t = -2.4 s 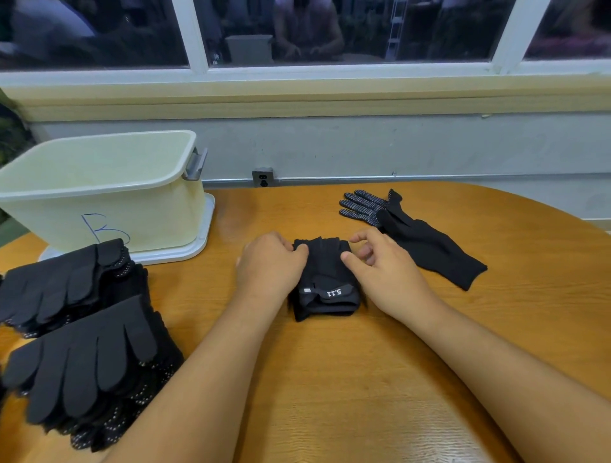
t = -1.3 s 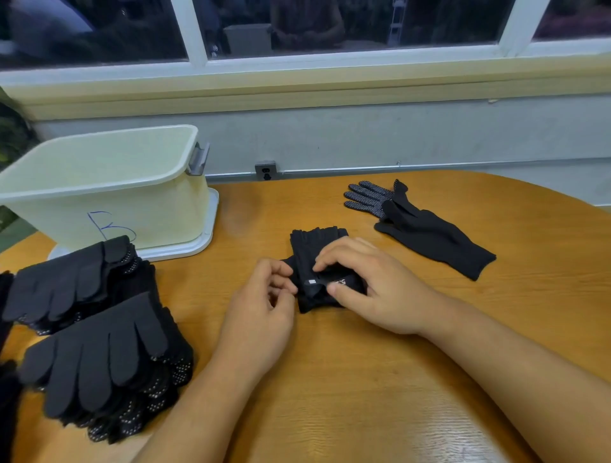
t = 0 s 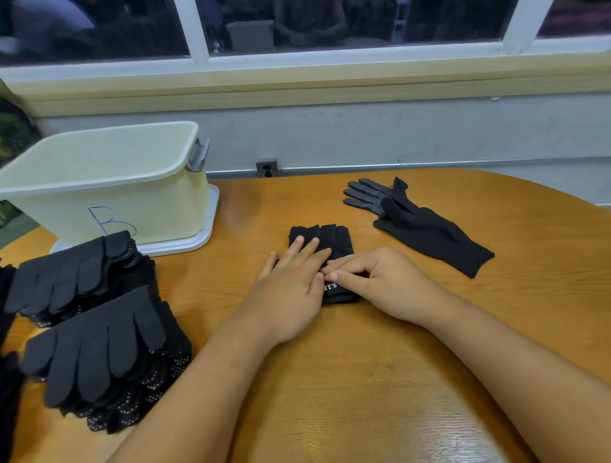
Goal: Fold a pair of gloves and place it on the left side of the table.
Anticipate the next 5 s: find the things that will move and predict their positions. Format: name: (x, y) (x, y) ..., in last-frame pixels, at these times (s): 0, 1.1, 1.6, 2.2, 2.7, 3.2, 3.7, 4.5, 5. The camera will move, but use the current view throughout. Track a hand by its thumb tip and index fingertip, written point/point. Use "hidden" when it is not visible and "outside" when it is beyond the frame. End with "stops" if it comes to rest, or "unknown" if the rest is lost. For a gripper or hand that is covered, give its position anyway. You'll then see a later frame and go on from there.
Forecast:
pair of black fingerless 5.11 gloves: (327, 262) (320, 264) (321, 263) (323, 257) (330, 256) (275, 291) outside outside outside
left hand: (320, 267)/(330, 243) (279, 265)/(277, 249) (292, 233)/(284, 251) (312, 227)/(304, 237) (292, 234)/(299, 246) (180, 342)/(178, 317) outside outside outside
right hand: (333, 275)/(322, 276) (343, 272)/(331, 234) (341, 272)/(331, 233) (338, 265)/(343, 206) (331, 279)/(328, 217) (255, 378)/(242, 250) outside outside outside

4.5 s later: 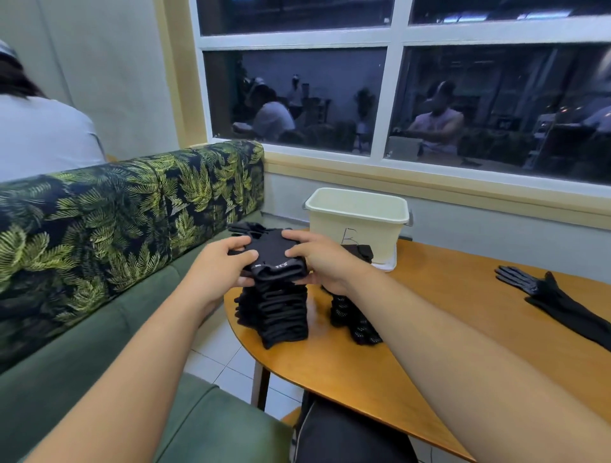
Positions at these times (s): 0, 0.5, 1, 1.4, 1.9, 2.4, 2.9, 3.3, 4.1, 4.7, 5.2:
pair of black fingerless 5.11 gloves: (274, 253) (273, 271) (284, 277) (284, 277) (284, 277) hidden hidden hidden hidden hidden hidden
black dotted-palm glove: (573, 313) (573, 313) (573, 313) (573, 313) (574, 314) (561, 316) (534, 323) (501, 313) (499, 306) (502, 308) (491, 313)
left hand: (255, 251)/(251, 236) (260, 265)/(253, 259) (323, 240)/(318, 237) (499, 296)/(489, 297) (528, 325)/(524, 326) (562, 337)/(548, 298) (529, 311)/(517, 291) (478, 306)/(494, 289) (498, 309)/(491, 313) (509, 313)/(507, 303) (537, 304)/(522, 282)
right hand: (286, 254)/(280, 234) (288, 265)/(289, 257) (353, 261)/(350, 253) (511, 304)/(507, 296) (597, 343)/(590, 329) (583, 314)/(580, 313) (533, 294)/(528, 288) (525, 309)/(522, 288) (559, 306)/(549, 296) (538, 292)/(548, 283) (552, 300)/(545, 285)

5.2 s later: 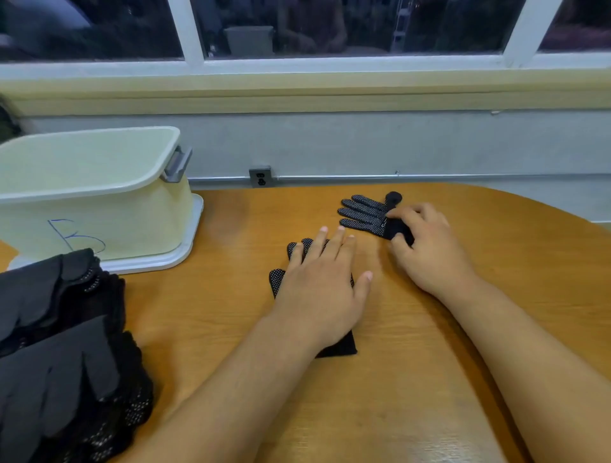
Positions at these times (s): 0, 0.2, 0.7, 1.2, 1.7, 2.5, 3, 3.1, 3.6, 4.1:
black dotted-palm glove: (320, 291) (319, 291) (335, 292) (324, 296) (324, 296) (324, 296) (324, 296) (324, 296) (318, 343) (317, 346)
black dotted-palm glove: (377, 218) (381, 217) (384, 216) (395, 212) (413, 213) (355, 189) (321, 219) (320, 238) (318, 277) (318, 283)
left hand: (370, 267)/(355, 230) (376, 283)/(359, 242) (339, 290)/(334, 273) (316, 320)/(317, 295) (316, 320)/(316, 293) (316, 324)/(308, 289) (318, 322)/(307, 284) (320, 322)/(308, 284) (305, 318)/(280, 274) (307, 318)/(290, 264)
right hand: (397, 237)/(389, 217) (404, 234)/(410, 217) (402, 233)/(398, 214) (427, 215)/(421, 204) (434, 221)/(447, 192) (357, 133)/(359, 120) (322, 193)/(317, 175) (318, 220)/(315, 201) (332, 320)/(307, 298) (329, 326)/(309, 307)

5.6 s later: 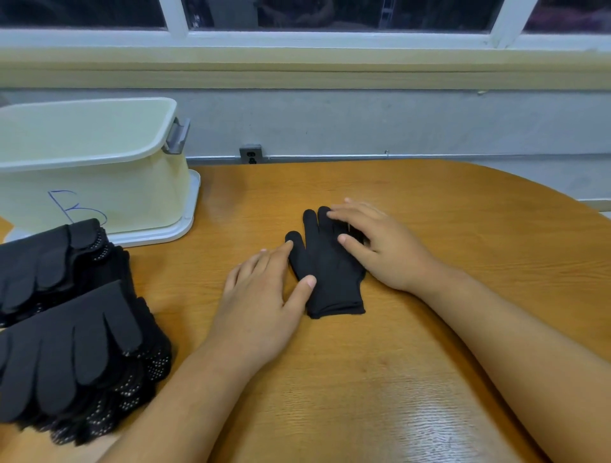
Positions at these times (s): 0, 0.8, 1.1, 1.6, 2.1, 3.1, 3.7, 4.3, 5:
black dotted-palm glove: (334, 277) (332, 275) (331, 276) (332, 275) (342, 273) (340, 273) (337, 274) (347, 275) (348, 284)
black dotted-palm glove: (331, 263) (331, 262) (330, 263) (334, 262) (342, 263) (342, 270) (340, 271) (351, 273) (352, 283)
left hand: (309, 271)/(290, 231) (300, 274)/(300, 240) (298, 276)/(291, 238) (293, 288)/(330, 247) (330, 282)/(332, 289) (334, 270)/(322, 235) (306, 267)/(322, 241) (337, 270)/(340, 269) (322, 261)/(337, 264)
right hand: (342, 233)/(329, 213) (354, 297)/(355, 298) (351, 312)/(353, 303) (350, 304)/(354, 298) (369, 261)/(366, 266) (352, 263)/(359, 220) (363, 266)/(338, 258) (346, 279)/(338, 271) (364, 263)/(352, 261)

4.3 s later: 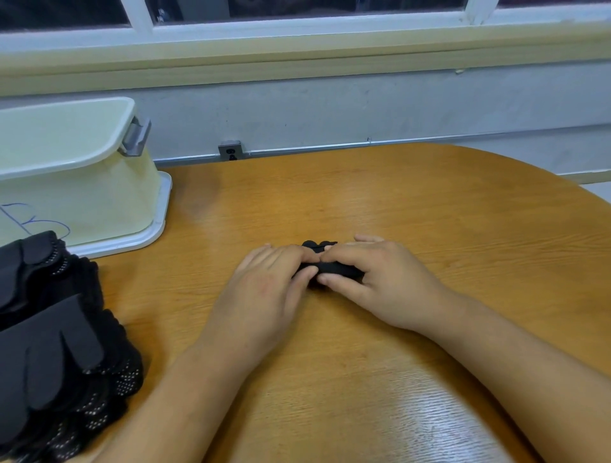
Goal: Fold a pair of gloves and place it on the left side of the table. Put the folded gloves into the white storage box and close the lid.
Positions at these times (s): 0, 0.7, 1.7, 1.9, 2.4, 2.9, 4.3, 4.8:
black dotted-palm glove: (327, 268) (327, 277) (261, 235) (184, 249) outside outside outside outside
black dotted-palm glove: (327, 266) (327, 277) (261, 235) (183, 250) outside outside hidden hidden
white storage box with lid: (65, 178) (65, 178) (65, 178) (65, 178) (65, 178) (65, 178) (59, 185) (114, 181)
left hand: (310, 265)/(314, 264) (294, 257)/(312, 258) (224, 238)/(218, 216) (121, 257)/(119, 234) outside outside outside (34, 134)/(8, 108)
right hand: (321, 274)/(314, 265) (337, 255)/(326, 254) (312, 232)/(300, 217) (252, 234)/(227, 216) (14, 303)/outside (36, 334)/(11, 335) (54, 114)/(82, 85) (91, 125)/(129, 88)

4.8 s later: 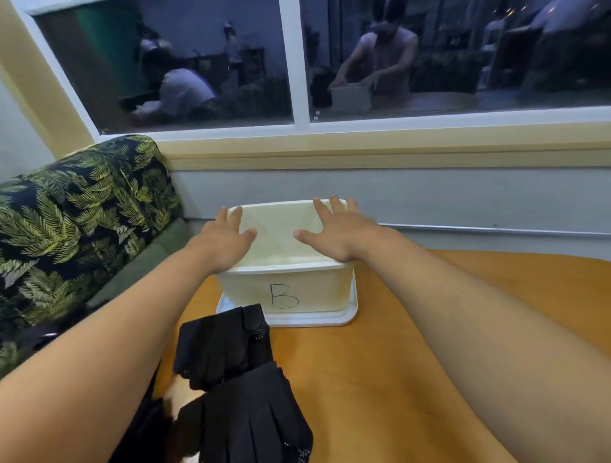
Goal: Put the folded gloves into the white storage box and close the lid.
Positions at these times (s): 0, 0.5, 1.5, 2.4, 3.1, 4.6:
white storage box with lid: (286, 260) (432, 309) (473, 402) stops
stack of folded black gloves: (224, 346) (224, 346) (224, 346) (226, 345) (232, 283) (427, 411)
left hand: (254, 227)/(240, 205) (429, 296)/(384, 244) (273, 388)/(284, 347) (203, 390)/(220, 345) (228, 359)/(228, 300) (357, 425)/(398, 357)
right hand: (296, 229)/(317, 197) (469, 301)/(474, 247) (395, 372)/(389, 312) (207, 355)/(226, 343) (213, 284)/(209, 284) (433, 388)/(394, 350)

